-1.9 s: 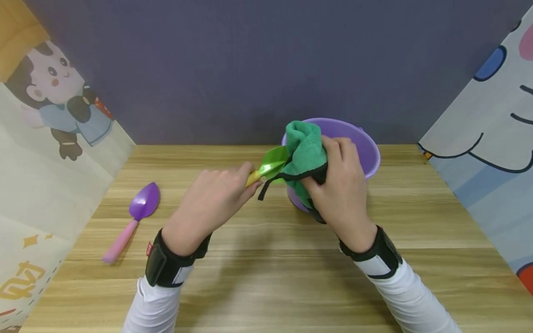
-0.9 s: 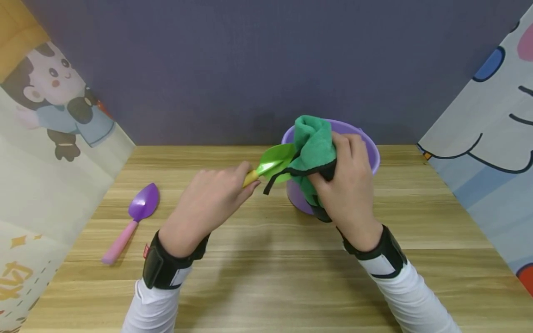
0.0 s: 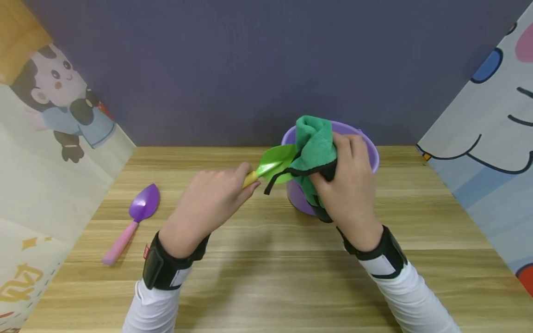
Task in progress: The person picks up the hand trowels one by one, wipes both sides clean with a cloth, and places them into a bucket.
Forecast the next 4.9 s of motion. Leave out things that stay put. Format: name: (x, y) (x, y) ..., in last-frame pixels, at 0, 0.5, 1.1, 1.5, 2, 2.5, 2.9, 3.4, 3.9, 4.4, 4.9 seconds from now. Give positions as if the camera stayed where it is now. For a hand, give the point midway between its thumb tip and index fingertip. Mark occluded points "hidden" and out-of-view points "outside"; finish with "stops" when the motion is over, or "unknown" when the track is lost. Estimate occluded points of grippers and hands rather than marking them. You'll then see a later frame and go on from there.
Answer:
green cloth with black trim: (314, 158) (309, 161) (308, 162) (308, 162) (306, 163) (306, 163) (303, 165) (298, 166) stops
right hand: (321, 150) (317, 154) (315, 154) (314, 155) (313, 156) (313, 155) (310, 157) (305, 160) stops

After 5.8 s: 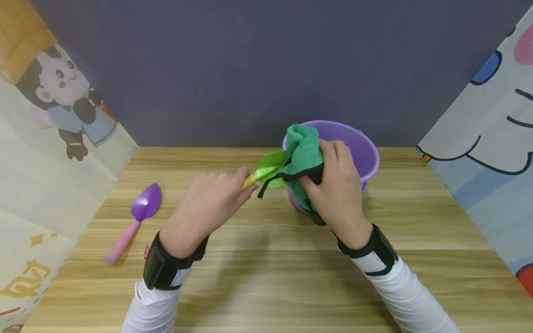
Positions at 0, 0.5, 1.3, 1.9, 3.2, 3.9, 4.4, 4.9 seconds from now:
green cloth with black trim: (303, 164) (306, 162) (312, 160) (318, 158) (324, 156) (319, 158) stops
right hand: (309, 156) (314, 155) (319, 151) (325, 148) (331, 144) (326, 147) stops

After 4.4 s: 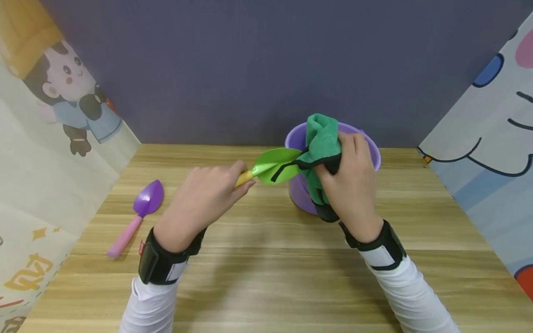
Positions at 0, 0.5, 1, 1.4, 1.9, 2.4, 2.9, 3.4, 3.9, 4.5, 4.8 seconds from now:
green cloth with black trim: (321, 156) (321, 156) (321, 157) (321, 157) (320, 157) (315, 160) (307, 163) (308, 162) (311, 161) (317, 159) (319, 158)
right hand: (329, 146) (329, 146) (329, 146) (328, 147) (328, 147) (322, 150) (315, 155) (315, 155) (318, 153) (324, 150) (326, 148)

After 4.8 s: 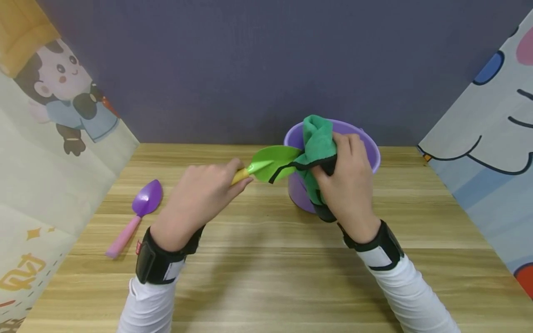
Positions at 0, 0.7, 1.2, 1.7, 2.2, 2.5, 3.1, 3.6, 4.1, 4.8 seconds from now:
green trowel with yellow handle: (254, 168) (250, 161) (256, 158) (265, 171) (265, 177) (267, 174) (268, 171) (265, 169) (262, 166) (260, 164)
green cloth with black trim: (317, 157) (334, 152) (320, 162) (290, 180) (288, 177) (290, 174) (296, 169) (306, 163) (311, 158) (317, 154)
left hand: (245, 179) (241, 169) (251, 167) (262, 176) (256, 180) (256, 179) (259, 178) (254, 174) (253, 170) (247, 165)
right hand: (324, 148) (340, 143) (327, 158) (301, 178) (296, 174) (298, 172) (304, 165) (312, 157) (318, 152) (323, 147)

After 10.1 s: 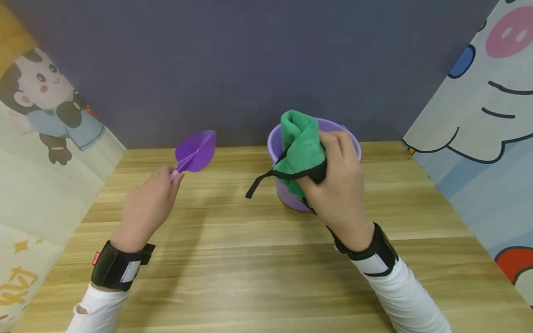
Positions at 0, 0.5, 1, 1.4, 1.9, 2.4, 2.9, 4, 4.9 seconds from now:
green cloth with black trim: (300, 154) (288, 160) (273, 166) (273, 167) (273, 166) (276, 165) (279, 163) (291, 157) (300, 152)
purple trowel with pink handle: (177, 171) (237, 142) (250, 157) (251, 160) (248, 160) (251, 160) (252, 157) (245, 154) (240, 153)
left hand: (177, 179) (236, 150) (253, 160) (253, 165) (250, 168) (252, 167) (249, 166) (242, 162) (237, 163)
right hand: (304, 150) (295, 156) (279, 164) (280, 163) (280, 163) (283, 161) (286, 158) (296, 150) (306, 144)

